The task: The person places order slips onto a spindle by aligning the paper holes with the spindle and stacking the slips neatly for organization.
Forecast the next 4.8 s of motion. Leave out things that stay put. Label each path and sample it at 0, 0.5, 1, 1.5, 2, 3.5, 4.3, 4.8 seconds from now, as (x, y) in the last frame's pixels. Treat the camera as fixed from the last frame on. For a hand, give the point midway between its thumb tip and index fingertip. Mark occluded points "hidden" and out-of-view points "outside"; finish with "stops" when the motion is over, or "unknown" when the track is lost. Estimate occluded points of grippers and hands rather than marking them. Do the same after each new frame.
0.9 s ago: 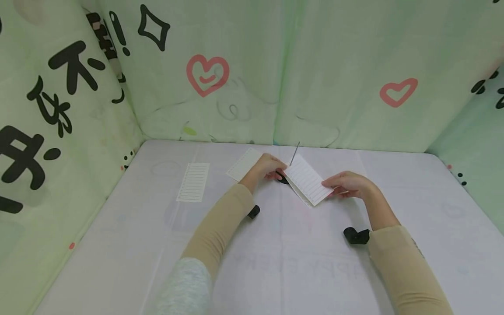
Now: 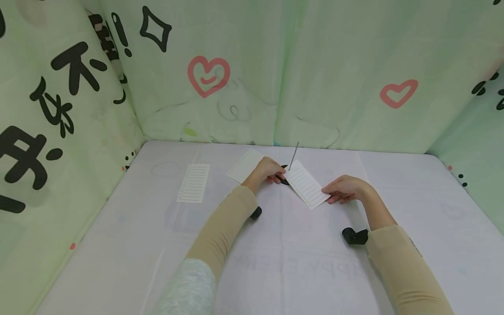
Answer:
white lined order slip: (194, 183) (194, 183) (194, 183) (194, 183) hidden (197, 184) (197, 183) (212, 177)
left hand: (290, 171) (290, 171) (281, 162) (253, 150) (223, 154) (207, 164) (207, 160) (216, 157)

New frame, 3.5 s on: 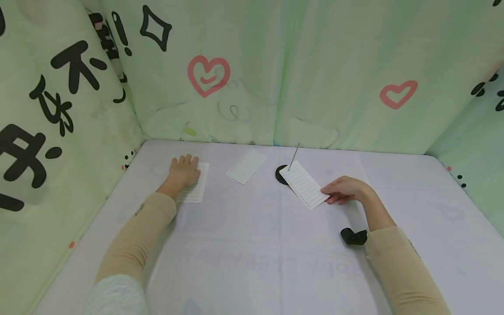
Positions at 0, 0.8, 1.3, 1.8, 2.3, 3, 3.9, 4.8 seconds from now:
white lined order slip: (196, 184) (197, 182) (212, 177) (249, 175) (275, 162) (303, 147) (318, 150) (318, 157)
left hand: (206, 164) (207, 160) (216, 156) (240, 159) (262, 148) (285, 135) (299, 139) (303, 143)
right hand: (326, 192) (326, 193) (326, 193) (326, 193) (328, 192) (337, 154) (342, 155) (340, 166)

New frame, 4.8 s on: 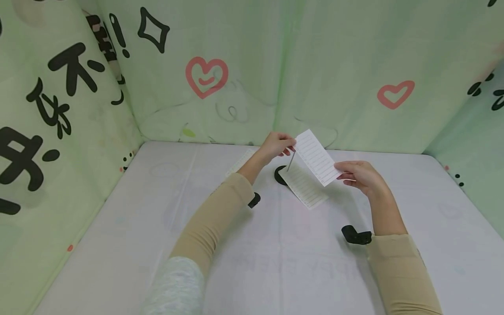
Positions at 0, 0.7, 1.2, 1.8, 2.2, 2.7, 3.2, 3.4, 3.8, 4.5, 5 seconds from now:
white lined order slip: (317, 157) (315, 158) (313, 161) (309, 177) (307, 183) (306, 184) stops
left hand: (301, 143) (301, 144) (301, 146) (293, 164) (290, 171) (289, 172) (289, 173) (289, 172) (288, 171) (264, 152) (260, 154)
right hand: (339, 166) (336, 168) (333, 170) (330, 184) (328, 190) stops

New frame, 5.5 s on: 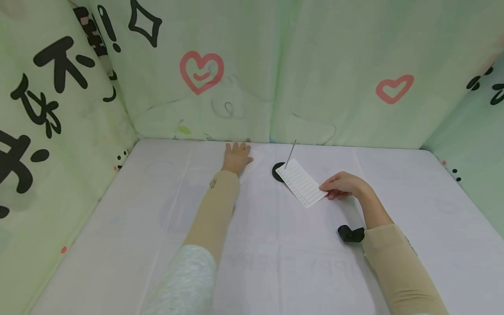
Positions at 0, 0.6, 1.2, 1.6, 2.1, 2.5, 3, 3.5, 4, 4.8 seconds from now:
white lined order slip: (247, 165) (248, 166) (250, 167) (250, 166) (248, 165) (259, 161) (284, 161) (303, 154) (312, 151) (317, 155)
left hand: (258, 154) (259, 153) (260, 151) (259, 147) (261, 142) (265, 141) (274, 142) (286, 139) (295, 137) (299, 138)
right hand: (325, 189) (325, 190) (325, 190) (325, 189) (326, 189) (325, 189) (325, 189) (329, 166) (333, 152) (335, 157)

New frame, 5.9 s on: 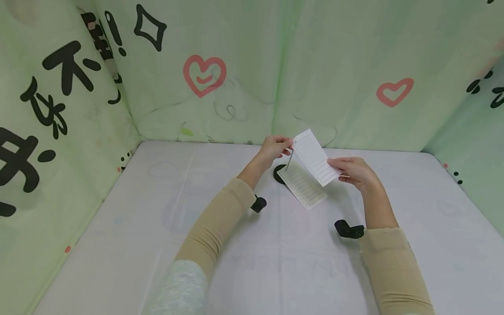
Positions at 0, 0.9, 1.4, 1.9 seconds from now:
white lined order slip: (315, 157) (310, 176) (307, 182) hidden
left hand: (300, 142) (293, 161) (290, 169) unknown
right hand: (333, 162) (328, 179) (326, 185) unknown

